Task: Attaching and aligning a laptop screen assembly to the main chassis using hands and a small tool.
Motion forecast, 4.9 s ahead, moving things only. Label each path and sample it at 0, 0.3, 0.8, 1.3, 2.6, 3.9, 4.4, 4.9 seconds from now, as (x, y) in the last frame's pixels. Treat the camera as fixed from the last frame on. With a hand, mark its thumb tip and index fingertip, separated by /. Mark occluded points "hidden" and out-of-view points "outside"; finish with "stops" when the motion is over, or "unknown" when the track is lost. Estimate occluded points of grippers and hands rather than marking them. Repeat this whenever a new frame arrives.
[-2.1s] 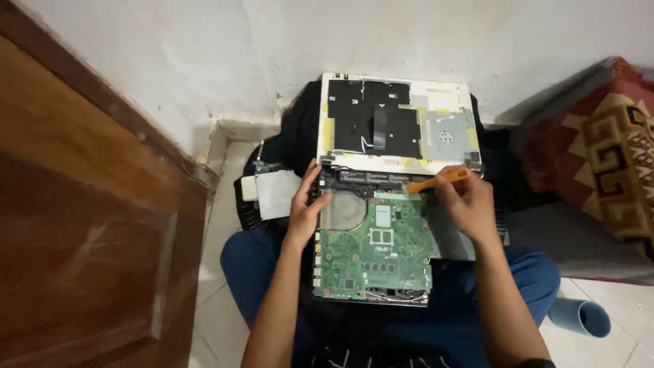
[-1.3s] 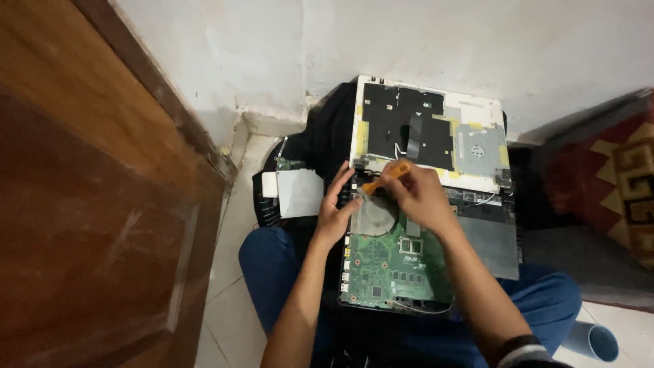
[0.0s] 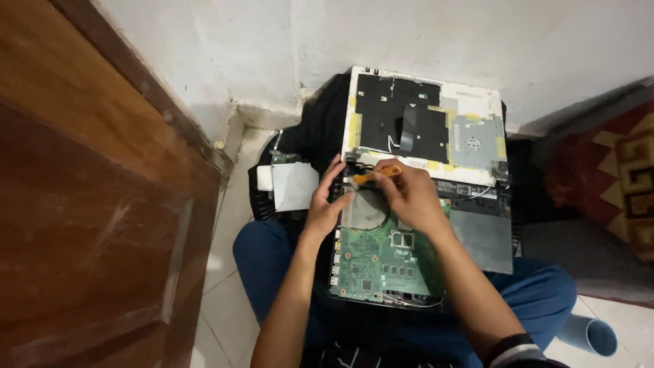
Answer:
orange-handled brush: (371, 177) (436, 186) (570, 259) (564, 266) (558, 268) (536, 255) stops
left hand: (354, 195)/(344, 163) (354, 196)/(347, 164) (357, 179)/(354, 182) (362, 181)/(349, 178) (332, 168)/(324, 185) (363, 197)/(360, 198) (337, 185)/(342, 192) (280, 226)/(274, 221)
right hand: (378, 182)/(373, 176) (452, 186)/(449, 183) (598, 271)/(593, 276) (586, 274)/(589, 268) (577, 273)/(579, 271) (557, 255)/(554, 253) (558, 255)/(554, 255) (561, 258)/(557, 258)

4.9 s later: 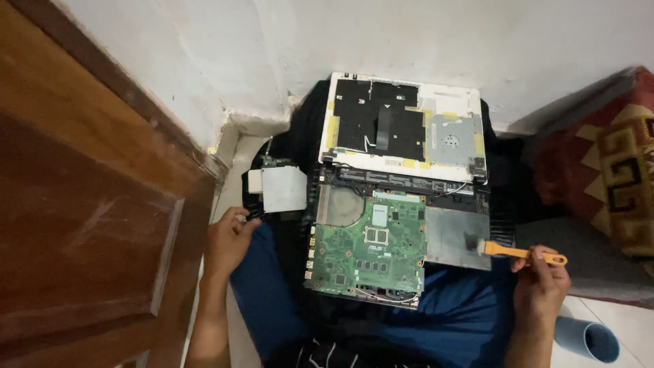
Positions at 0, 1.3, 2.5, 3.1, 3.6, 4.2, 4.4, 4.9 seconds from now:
orange-handled brush: (516, 252) (334, 168) (337, 170) (357, 175) (375, 178) (378, 177) (407, 178) (500, 206)
left hand: (257, 221)/(253, 216) (329, 191)/(306, 149) (329, 192)/(308, 151) (328, 191)/(309, 150) (329, 191)/(311, 150) (330, 191)/(315, 150) (349, 196)/(351, 172) (358, 203)/(359, 191)
right hand: (537, 251)/(534, 252) (339, 165)/(333, 167) (342, 168)/(336, 166) (360, 173)/(356, 173) (375, 176)/(368, 174) (382, 172)/(375, 177) (422, 170)/(412, 175) (521, 202)/(509, 203)

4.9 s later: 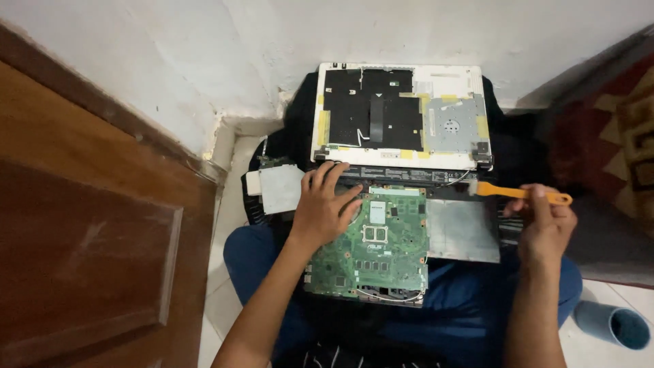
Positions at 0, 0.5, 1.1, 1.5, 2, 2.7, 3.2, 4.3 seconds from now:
orange-handled brush: (514, 193) (516, 202) (392, 220) (382, 226) (382, 224) (421, 205) (425, 213) (501, 165)
left hand: (360, 201)/(360, 188) (359, 198)/(361, 184) (357, 191)/(363, 184) (362, 192)/(360, 183) (363, 190)/(355, 183) (357, 188)/(355, 191) (361, 186)/(359, 192) (324, 98)/(318, 89)
right hand: (537, 187)/(524, 189) (541, 197)/(527, 200) (385, 218)/(375, 210) (377, 226)/(370, 195) (372, 222)/(368, 192) (412, 198)/(410, 179) (418, 211)/(423, 187) (482, 157)/(491, 142)

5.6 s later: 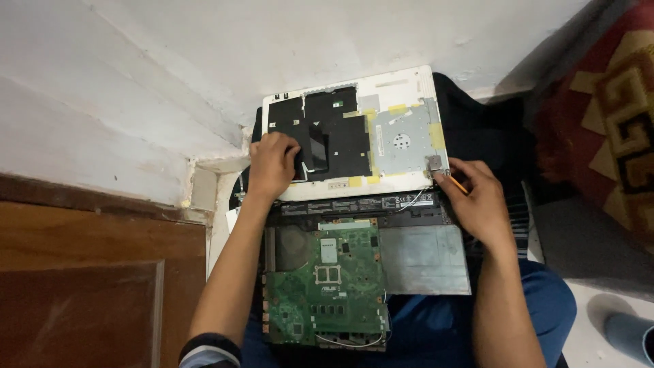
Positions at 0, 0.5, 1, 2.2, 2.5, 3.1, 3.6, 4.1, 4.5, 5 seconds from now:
left hand: (298, 147)/(296, 149) (289, 148)/(291, 141) (303, 148)/(258, 126) (276, 148)/(277, 144) (279, 146)/(278, 151) (276, 146)/(273, 152) (392, 252)/(399, 256) (329, 198)/(332, 196) (308, 178)/(306, 174) (291, 161)/(297, 161)

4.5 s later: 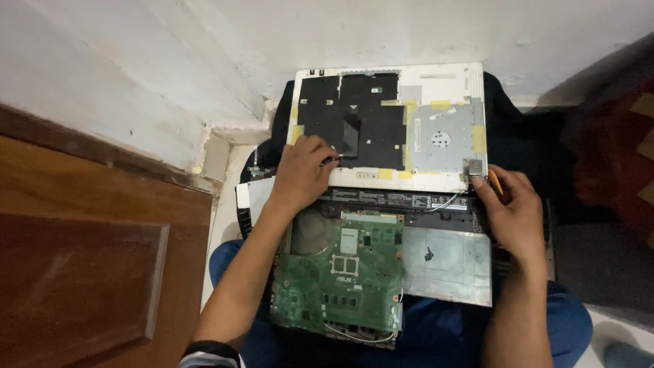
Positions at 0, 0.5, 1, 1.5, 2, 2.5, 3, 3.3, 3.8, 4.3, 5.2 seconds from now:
orange-handled brush: (496, 184) (495, 184) (495, 183) (496, 184) (495, 185) (493, 185) (494, 184) (495, 186) (495, 185) (513, 186) (512, 183)
left hand: (337, 162)/(335, 158) (321, 142)/(328, 143) (312, 124)/(316, 129) (311, 121)/(319, 120) (323, 119)/(326, 124) (320, 108)/(317, 121) (456, 263)/(440, 251) (415, 200)/(404, 194) (327, 122)/(326, 119) (327, 121)/(324, 124) (378, 162)/(384, 160)
right hand: (478, 182)/(484, 168) (476, 183)/(482, 167) (476, 183)/(483, 167) (476, 184)/(484, 167) (477, 183)/(484, 168) (477, 183)/(484, 169) (474, 183)/(486, 168) (476, 184)/(487, 168) (474, 184)/(487, 168) (488, 183)/(501, 167) (488, 182)/(496, 171)

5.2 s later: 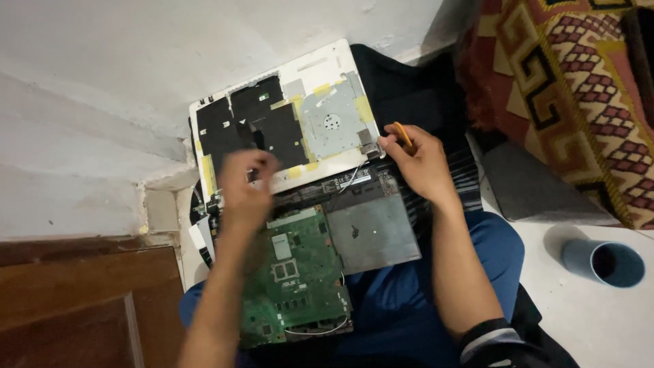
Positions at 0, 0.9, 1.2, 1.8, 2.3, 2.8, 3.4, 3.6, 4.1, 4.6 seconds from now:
orange-handled brush: (403, 136) (398, 133) (399, 133) (398, 134) (401, 134) (400, 139) (393, 142) (390, 142) (394, 139) (401, 140)
white laptop top panel assembly: (286, 125) (281, 128) (283, 128) (283, 127) (271, 119) (259, 124) (264, 137) (267, 134) (266, 136) (272, 138)
left hand: (270, 163)/(272, 160) (199, 150)/(203, 157) (202, 144)/(200, 154) (201, 135)/(202, 152) (175, 130)/(186, 147) (128, 168)/(153, 177) (122, 181)/(150, 190) (141, 182)/(147, 171) (155, 182)/(156, 192) (156, 185)/(152, 194)
right hand: (381, 143)/(385, 130) (368, 151)/(377, 130) (367, 152)/(377, 129) (367, 150)/(378, 128) (370, 158)/(378, 130) (371, 164)/(380, 124) (364, 170)/(367, 145) (360, 171)/(364, 144) (353, 146)/(368, 146) (370, 145)/(381, 142)

